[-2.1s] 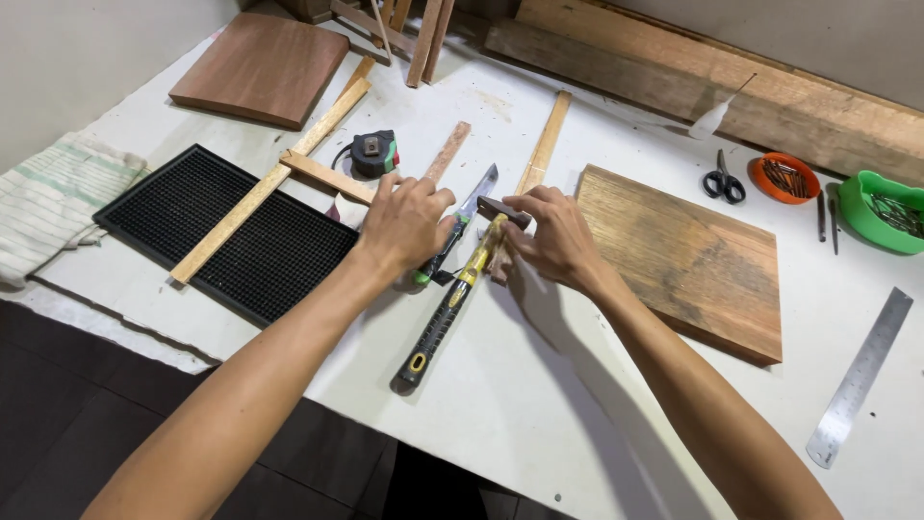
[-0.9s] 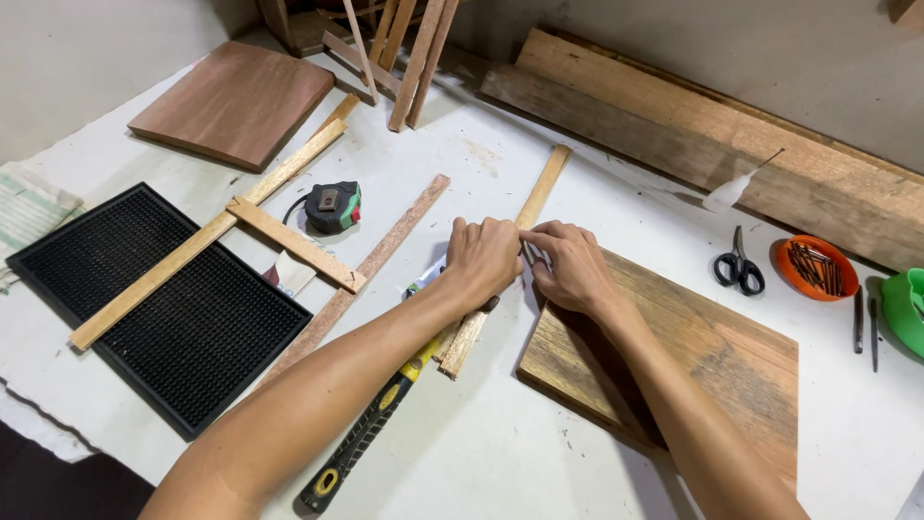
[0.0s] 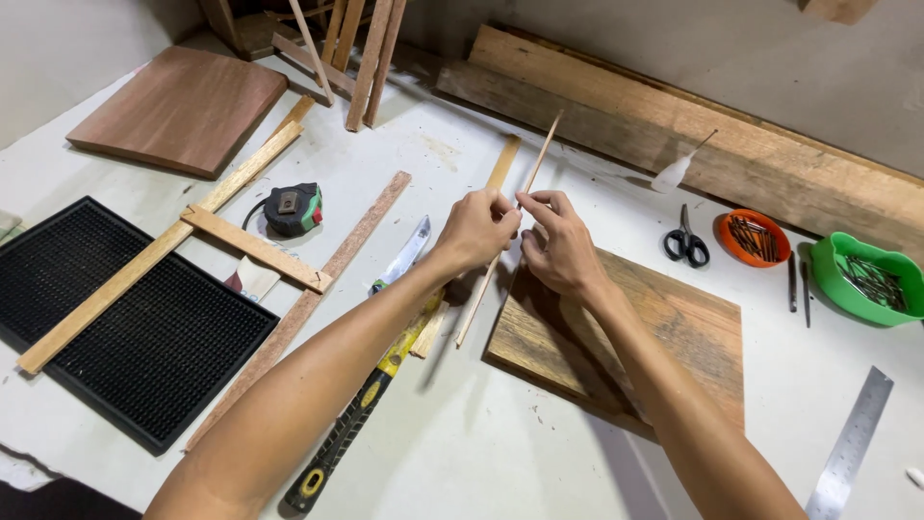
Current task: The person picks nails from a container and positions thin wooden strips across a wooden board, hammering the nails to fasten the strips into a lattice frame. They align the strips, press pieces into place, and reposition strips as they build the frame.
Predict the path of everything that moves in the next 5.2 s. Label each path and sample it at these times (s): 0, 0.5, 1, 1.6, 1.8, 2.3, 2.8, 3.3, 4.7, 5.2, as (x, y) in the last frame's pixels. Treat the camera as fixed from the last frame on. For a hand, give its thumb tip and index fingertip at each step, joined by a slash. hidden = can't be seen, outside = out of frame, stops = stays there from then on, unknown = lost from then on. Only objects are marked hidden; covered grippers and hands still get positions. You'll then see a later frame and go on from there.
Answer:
long pale wooden strip: (511, 227) (540, 278) (532, 321) (529, 322) (528, 324) (530, 322) stops
long pale wooden strip: (468, 243) (468, 243) (468, 243) (468, 243) (468, 243) (468, 243) (468, 243) (468, 243) (483, 247) (611, 328)
hammer with yellow and black handle: (390, 363) (390, 363) (390, 363) (390, 363) (390, 363) (390, 363) (386, 367) (357, 361) (368, 360) (368, 360)
left hand: (518, 214)/(509, 221) (550, 290)/(538, 274) (537, 338)/(519, 332) (543, 339)/(529, 315) (544, 345)/(524, 327) (538, 331)/(530, 319) (442, 320)/(430, 303) (394, 300)/(383, 297) (490, 263)/(466, 263) (617, 349)/(596, 331)
right hand: (529, 235)/(517, 195) (576, 296)/(553, 256) (561, 340)/(549, 307) (559, 340)/(546, 310) (557, 342)/(544, 312) (552, 339)/(550, 309) (484, 335)/(482, 312) (442, 330)/(433, 310) (504, 254)/(501, 219) (629, 348)/(630, 297)

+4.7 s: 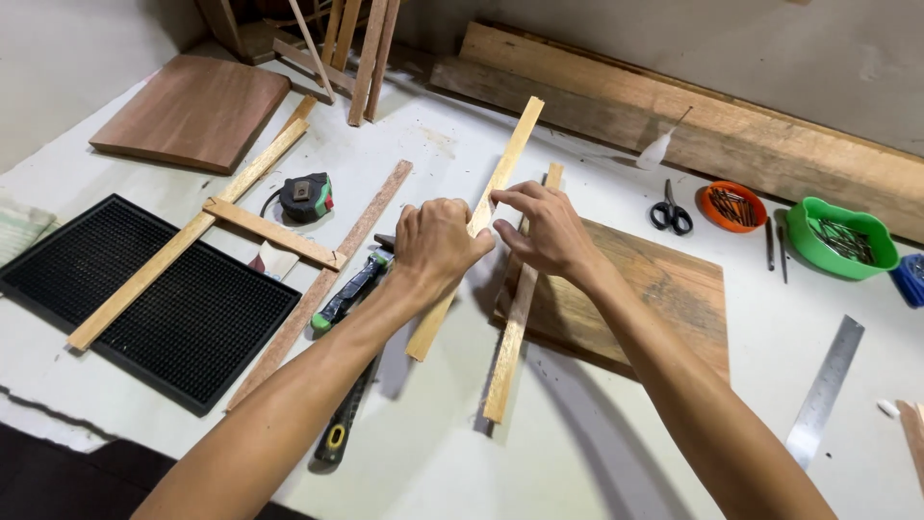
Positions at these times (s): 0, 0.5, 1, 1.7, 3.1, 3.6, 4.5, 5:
long pale wooden strip: (478, 222) (599, 286) (666, 334) (649, 333) (657, 331) stops
short reddish-brown wooden strip: (914, 441) (914, 441) (914, 441) (914, 441) (914, 441) (914, 441) outside outside
left hand: (485, 235)/(464, 237) (603, 300)/(584, 288) (670, 347)/(660, 316) (655, 349)/(637, 337) (861, 467)/(855, 443) outside outside outside
right hand: (498, 227)/(493, 197) (613, 300)/(612, 255) (671, 351)/(676, 299) (647, 359)/(656, 305) outside outside outside outside

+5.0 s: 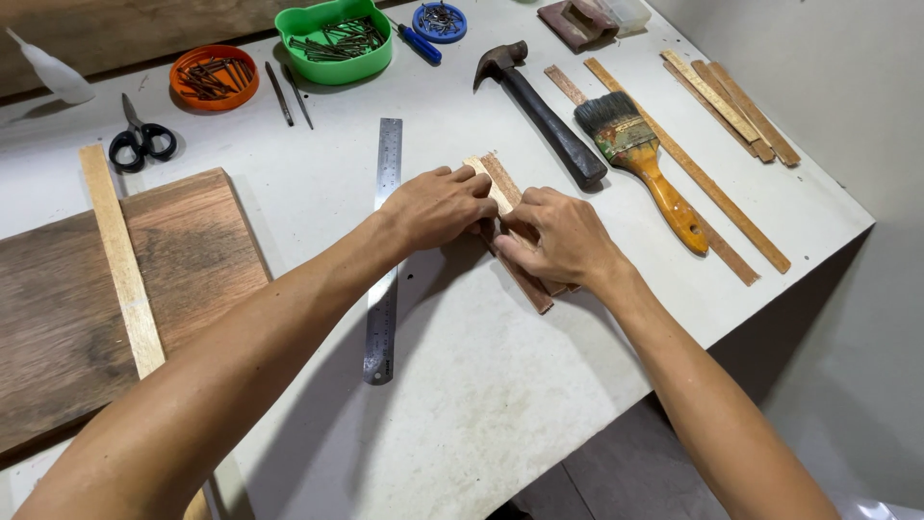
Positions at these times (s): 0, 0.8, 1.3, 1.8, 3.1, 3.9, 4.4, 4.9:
short reddish-brown wooden strip: (504, 248) (391, 234) (54, 339) outside outside (12, 331) (6, 337) (5, 340)
left hand: (476, 223)/(487, 211) (383, 242)/(376, 216) (63, 352)/(33, 325) outside (67, 324)/(60, 292) (82, 323)/(79, 296) (81, 326)/(80, 297) (88, 314)/(91, 316)
right hand: (501, 242)/(513, 227) (428, 264)/(438, 240) (150, 343)/(177, 308) (18, 356)/(40, 326) (163, 358)/(120, 257) (158, 356)/(120, 243) (130, 279)/(115, 247) (131, 281)/(147, 267)

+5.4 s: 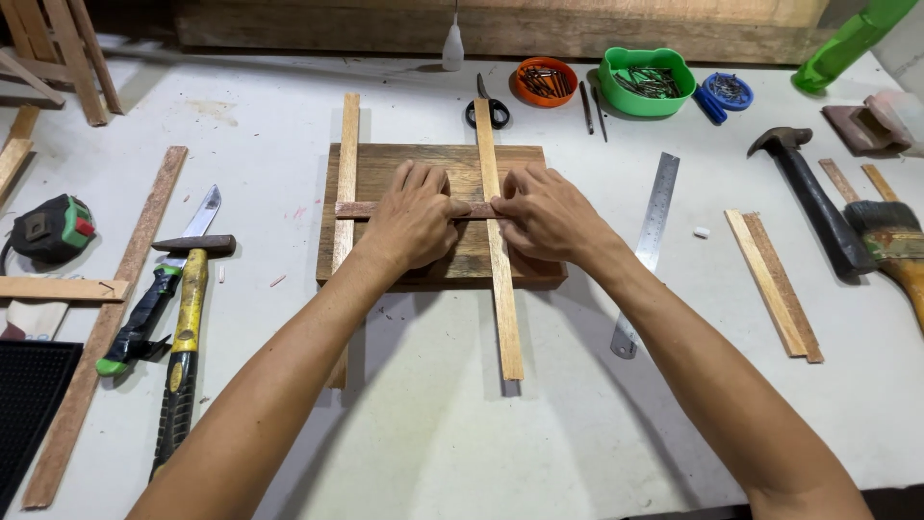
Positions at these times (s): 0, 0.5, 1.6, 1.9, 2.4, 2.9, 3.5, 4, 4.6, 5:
short reddish-brown wooden strip: (419, 209) (425, 209) (445, 202) stops
small metal nail: hidden hidden hidden hidden hidden hidden hidden (751, 54) (664, 111) (639, 169)
left hand: (454, 229)/(463, 214) (466, 230)/(462, 208) (684, 194)/(671, 195) (715, 141)/(716, 130) (722, 58)/(716, 70) (714, 66)/(708, 74) (723, 58)/(723, 57) (740, 54)/(735, 52) (658, 113)/(644, 129) (622, 173)/(626, 177)
right hand: (500, 223)/(501, 214) (504, 241)/(513, 197) (772, 190)/(780, 172) (775, 125)/(778, 112) (753, 86)/(750, 81) (737, 84)/(733, 82) (743, 68)/(744, 67) (758, 63)/(762, 49) (672, 112)/(667, 107) (651, 167)/(645, 161)

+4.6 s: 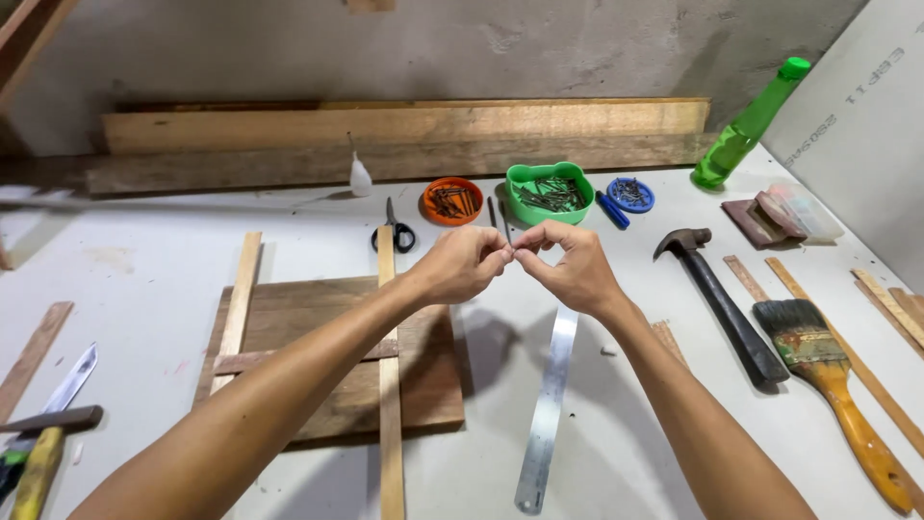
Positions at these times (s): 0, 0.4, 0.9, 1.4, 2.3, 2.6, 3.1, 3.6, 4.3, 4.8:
short reddish-brown wooden strip: (306, 357) (306, 357) (306, 357) (297, 350) (295, 346) (295, 345) (299, 342) (299, 339) (297, 339) (307, 335)
small metal nail: (514, 251) (484, 317) (422, 331) (393, 330) (376, 331) stops
left hand: (507, 255)/(502, 266) (462, 330)/(473, 329) (408, 352)/(414, 349) (365, 345)/(362, 328) (363, 356)/(365, 336) (362, 355)/(363, 338) (363, 356)/(364, 338) (366, 345)/(360, 331) (377, 325)/(366, 334) (361, 303)/(362, 336)
right hand: (520, 253)/(517, 247) (493, 319)/(491, 311) (428, 336)/(423, 327) (394, 325)/(392, 321) (380, 328)/(381, 325) (380, 332)/(381, 331) (378, 333)/(377, 330) (376, 333)/(379, 328) (376, 333)/(375, 329) (393, 329)/(374, 320)

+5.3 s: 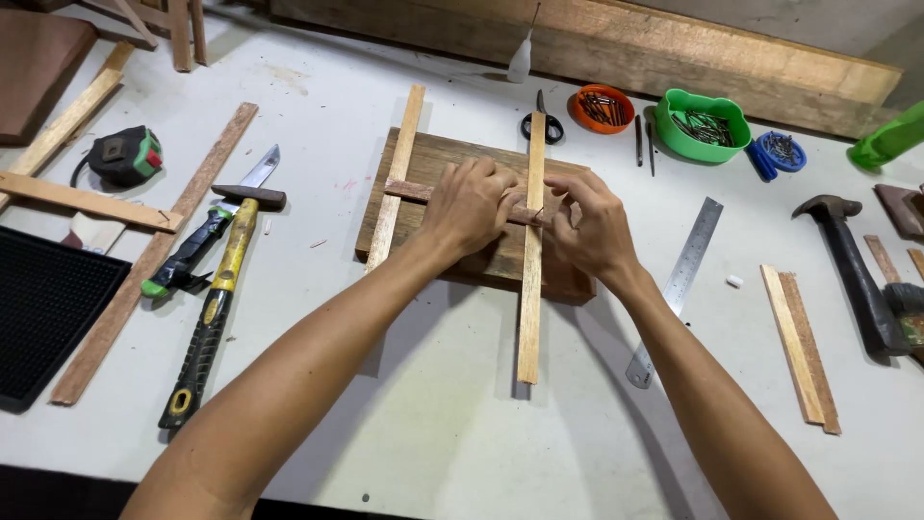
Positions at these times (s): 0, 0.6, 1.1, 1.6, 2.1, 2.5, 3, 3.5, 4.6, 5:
hammer with yellow and black handle: (221, 287) (221, 287) (210, 292) (231, 289) (256, 236) (411, 221) (452, 202) (435, 204) (440, 211) (442, 211)
left hand: (518, 199)/(510, 189) (272, 251)/(256, 224) (237, 240)/(203, 246) (246, 238)/(224, 242) (296, 211)/(281, 198) (448, 208)/(442, 209) (504, 192)/(493, 184) (475, 193)/(467, 197) (492, 206)/(533, 180) (494, 209)/(536, 181)
right hand: (566, 206)/(547, 183) (339, 220)/(315, 202) (258, 208)/(246, 190) (260, 196)/(256, 184) (341, 173)/(330, 136) (509, 188)/(508, 150) (579, 222)/(572, 190) (537, 221)/(540, 216) (531, 223)/(532, 220) (528, 224)/(532, 222)

